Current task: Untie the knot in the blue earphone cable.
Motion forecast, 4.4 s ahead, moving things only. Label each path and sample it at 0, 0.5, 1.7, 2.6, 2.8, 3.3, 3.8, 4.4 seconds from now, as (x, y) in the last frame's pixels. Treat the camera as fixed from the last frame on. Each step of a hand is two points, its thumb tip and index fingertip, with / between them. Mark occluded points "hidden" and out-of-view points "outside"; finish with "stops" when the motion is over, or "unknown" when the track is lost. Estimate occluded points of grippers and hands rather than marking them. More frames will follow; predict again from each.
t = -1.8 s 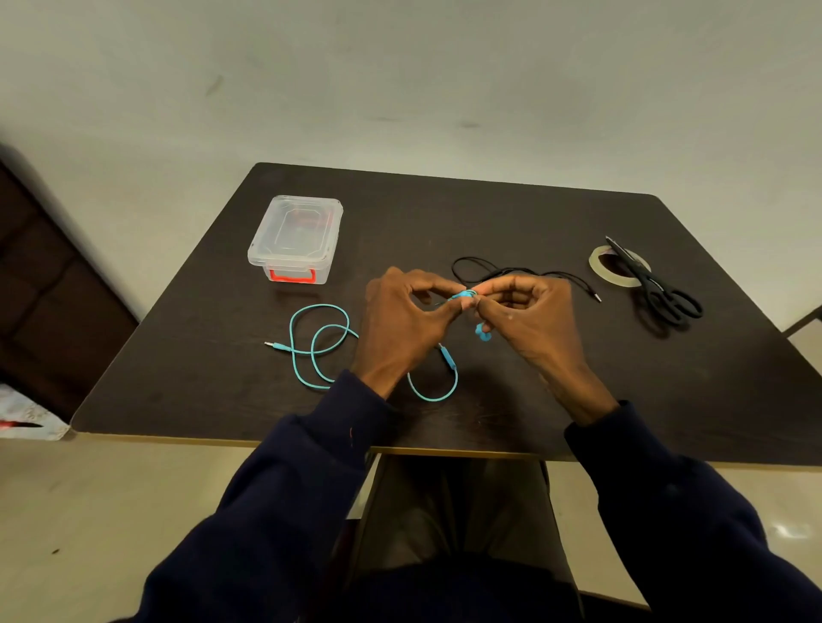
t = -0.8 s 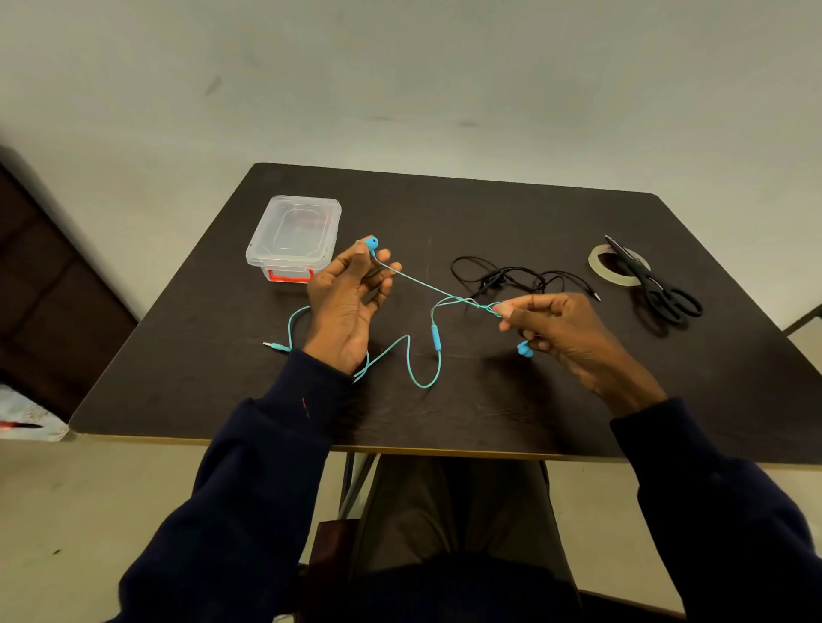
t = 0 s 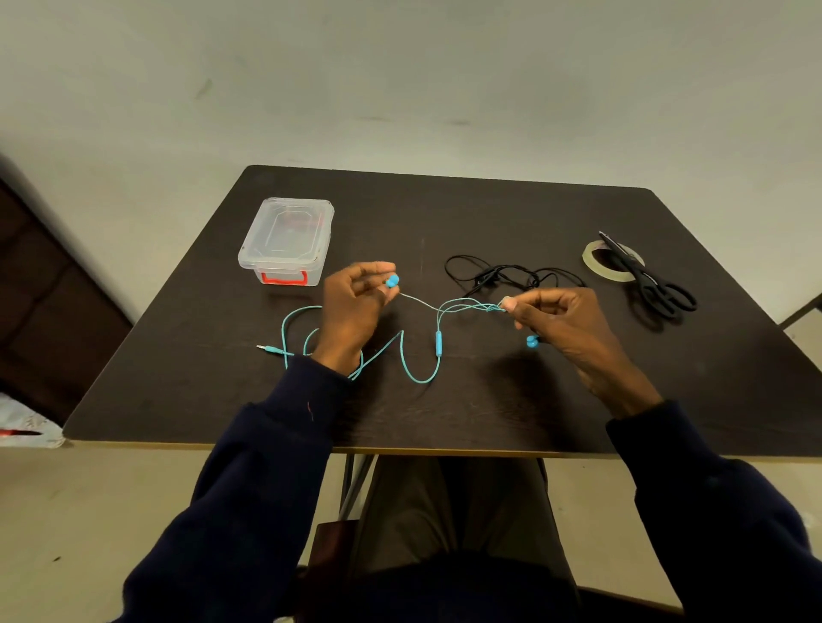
blue wired earphones: (438, 340) (438, 339) (419, 328) (424, 330) (422, 332) (437, 336) (462, 331) (442, 339)
left hand: (390, 292)/(391, 270) (459, 357)/(443, 322) (437, 335)/(442, 315) (408, 334)/(413, 336) (406, 333)/(412, 334) (454, 347)/(454, 311) (453, 331)/(459, 322) (450, 330)/(454, 313)
right hand: (508, 304)/(506, 305) (508, 284)/(506, 293) (506, 314)/(507, 300) (562, 326)/(565, 330) (552, 353)/(556, 346) (464, 344)/(467, 323) (483, 329)/(479, 325) (479, 331)/(477, 320)

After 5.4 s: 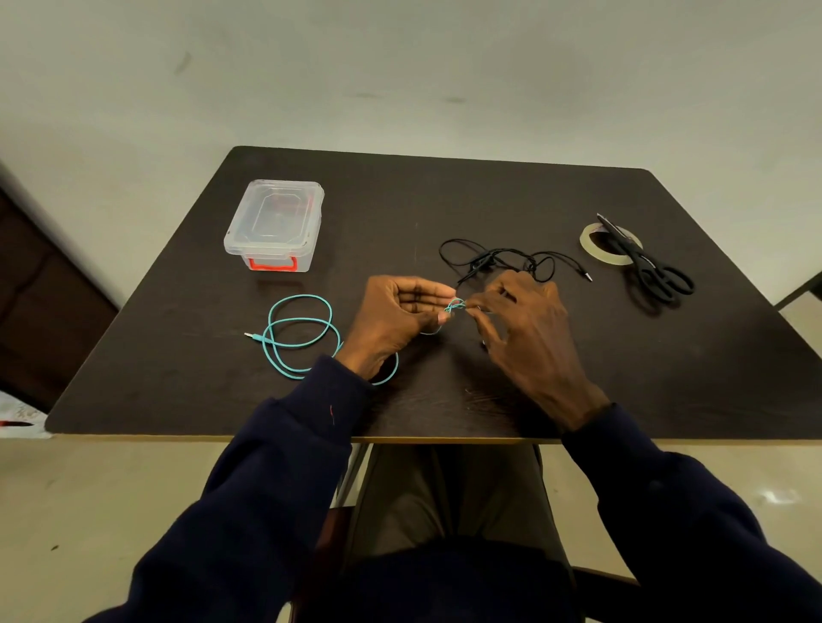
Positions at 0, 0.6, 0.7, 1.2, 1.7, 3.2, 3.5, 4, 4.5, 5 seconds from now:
blue wired earphones: (441, 325) (430, 325) (430, 326) (458, 316) (457, 311) (437, 308) (399, 328) (417, 338) (415, 340) (424, 333)
left hand: (446, 320)/(447, 295) (441, 311)/(448, 300) (442, 310)/(447, 300) (451, 317)/(452, 307) (454, 316)/(453, 306) (438, 290)/(439, 290) (416, 262)/(420, 260) (457, 311)/(454, 303) (445, 270)/(444, 273) (441, 268)/(441, 274)
right hand: (479, 318)/(480, 297) (466, 307)/(461, 296) (465, 309)/(459, 300) (470, 306)/(464, 308) (469, 302)/(461, 312) (463, 305)/(464, 312) (471, 300)/(465, 303) (466, 305)/(463, 305) (470, 295)/(468, 294) (472, 294)/(466, 290)

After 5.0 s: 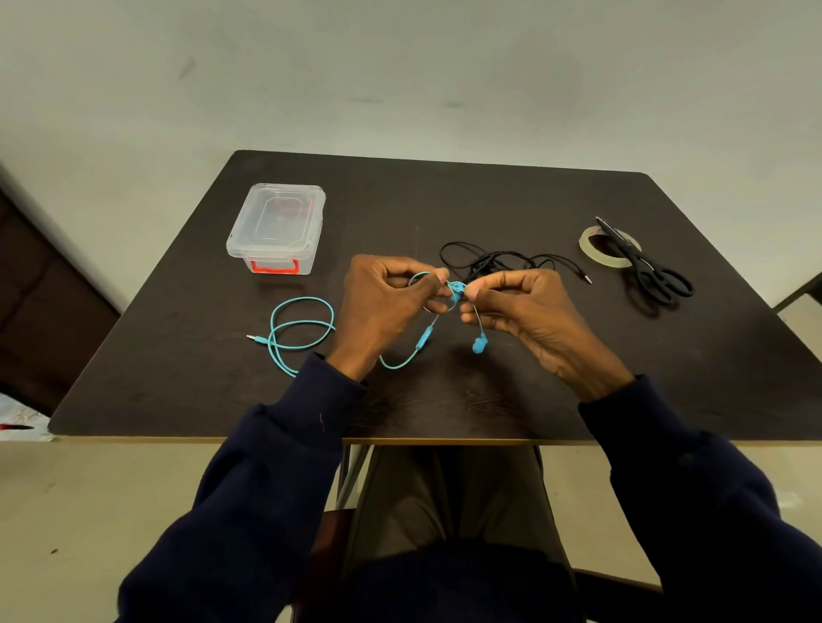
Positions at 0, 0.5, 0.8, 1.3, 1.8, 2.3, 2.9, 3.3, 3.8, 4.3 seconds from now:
blue wired earphones: (425, 335) (435, 321) (432, 321) (425, 320) (424, 327) (427, 321) (447, 333) (442, 331) (432, 330) (412, 329)
left hand: (442, 271)/(442, 277) (444, 285)/(441, 283) (451, 291)/(448, 286) (436, 288)/(434, 290) (442, 285)/(438, 287) (430, 288)/(428, 293) (388, 236)/(392, 246) (448, 314)/(444, 307) (440, 285)/(442, 262) (446, 280)/(444, 281)
right hand: (472, 296)/(467, 293) (477, 295)/(471, 288) (477, 288)/(471, 284) (470, 287)/(467, 278) (471, 278)/(470, 267) (504, 269)/(503, 263) (505, 306)/(501, 306) (485, 293)/(481, 289) (474, 286)/(474, 279) (482, 287)/(479, 289)

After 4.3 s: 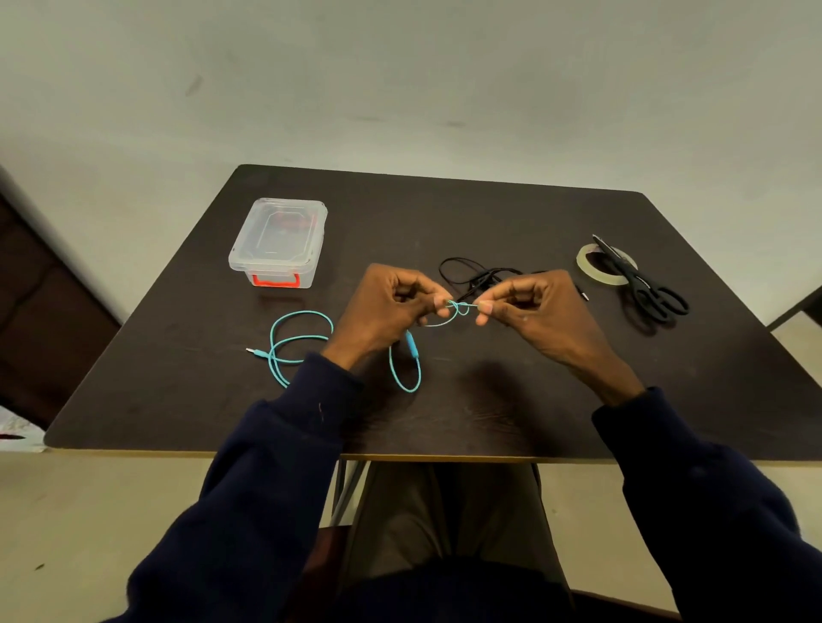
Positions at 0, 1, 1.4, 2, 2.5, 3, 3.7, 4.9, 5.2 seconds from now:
blue wired earphones: (411, 344) (426, 359) (429, 359) (441, 335) (436, 347) (449, 341) (442, 360) (443, 360) (453, 351)
left hand: (445, 297)/(444, 297) (456, 315)/(454, 307) (458, 303)/(459, 309) (426, 276)/(434, 275) (449, 289)/(450, 298) (430, 266)/(426, 280) (452, 309)/(457, 304) (483, 259)/(484, 249) (495, 256)/(495, 237)
right hand: (480, 303)/(478, 305) (467, 313)/(467, 306) (469, 314)/(474, 307) (476, 298)/(468, 297) (467, 307)/(465, 303) (482, 297)/(470, 291) (489, 305)/(477, 300) (498, 305)/(498, 275) (489, 298)/(485, 291)

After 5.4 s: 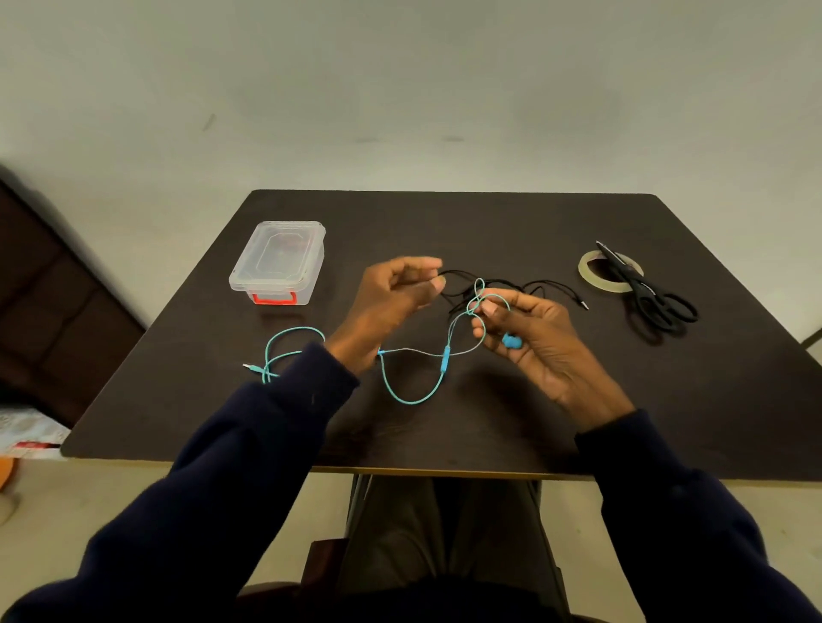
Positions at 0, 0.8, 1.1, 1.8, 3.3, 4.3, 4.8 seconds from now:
blue wired earphones: (446, 357) (433, 321) (420, 287) (425, 305) (451, 332) (445, 320) (445, 334)
left hand: (441, 282)/(437, 268) (449, 284)/(453, 285) (442, 261)/(443, 269) (419, 290)/(410, 309) (461, 318)/(459, 310) (451, 295)/(451, 299) (434, 279)/(451, 267)
right hand: (486, 309)/(479, 299) (502, 298)/(479, 292) (515, 312)/(495, 316) (533, 318)/(522, 316) (478, 325)/(477, 319) (480, 310)/(475, 311) (484, 313)/(478, 320)

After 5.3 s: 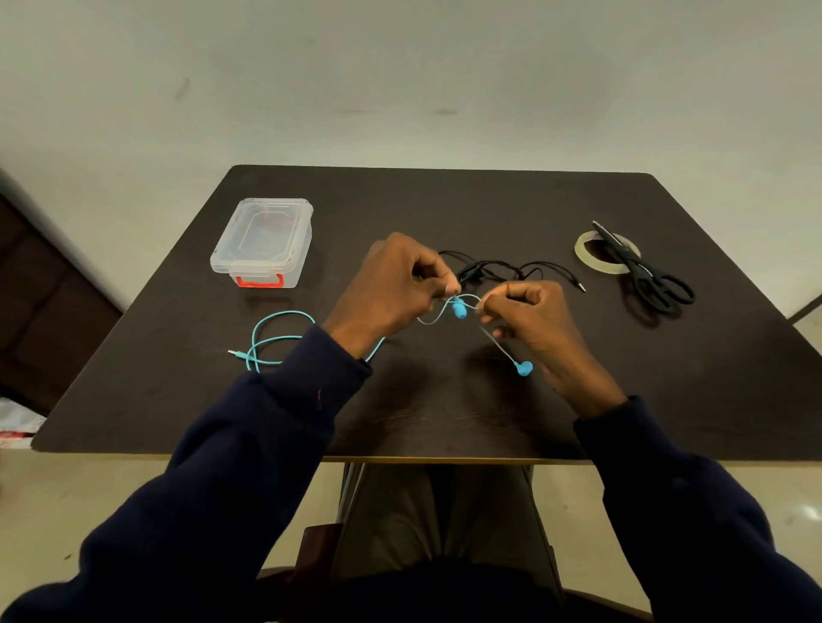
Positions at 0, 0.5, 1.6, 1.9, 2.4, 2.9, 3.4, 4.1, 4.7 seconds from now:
blue wired earphones: (434, 320) (450, 312) (461, 319) (461, 320) (454, 325) (413, 344) (421, 348) (426, 295) (419, 303)
left hand: (454, 285)/(456, 291) (456, 283)/(460, 285) (454, 305)/(460, 293) (449, 306)/(460, 291) (444, 298)/(446, 284) (426, 237)/(430, 224) (455, 315)/(463, 313) (439, 233)/(446, 263) (448, 218)/(458, 243)
right hand: (483, 304)/(476, 312) (490, 296)/(483, 300) (480, 299)/(481, 293) (481, 291)/(471, 294) (491, 290)/(486, 293) (504, 306)/(505, 280) (500, 270)/(494, 270) (464, 328)/(452, 284) (486, 292)/(467, 280)

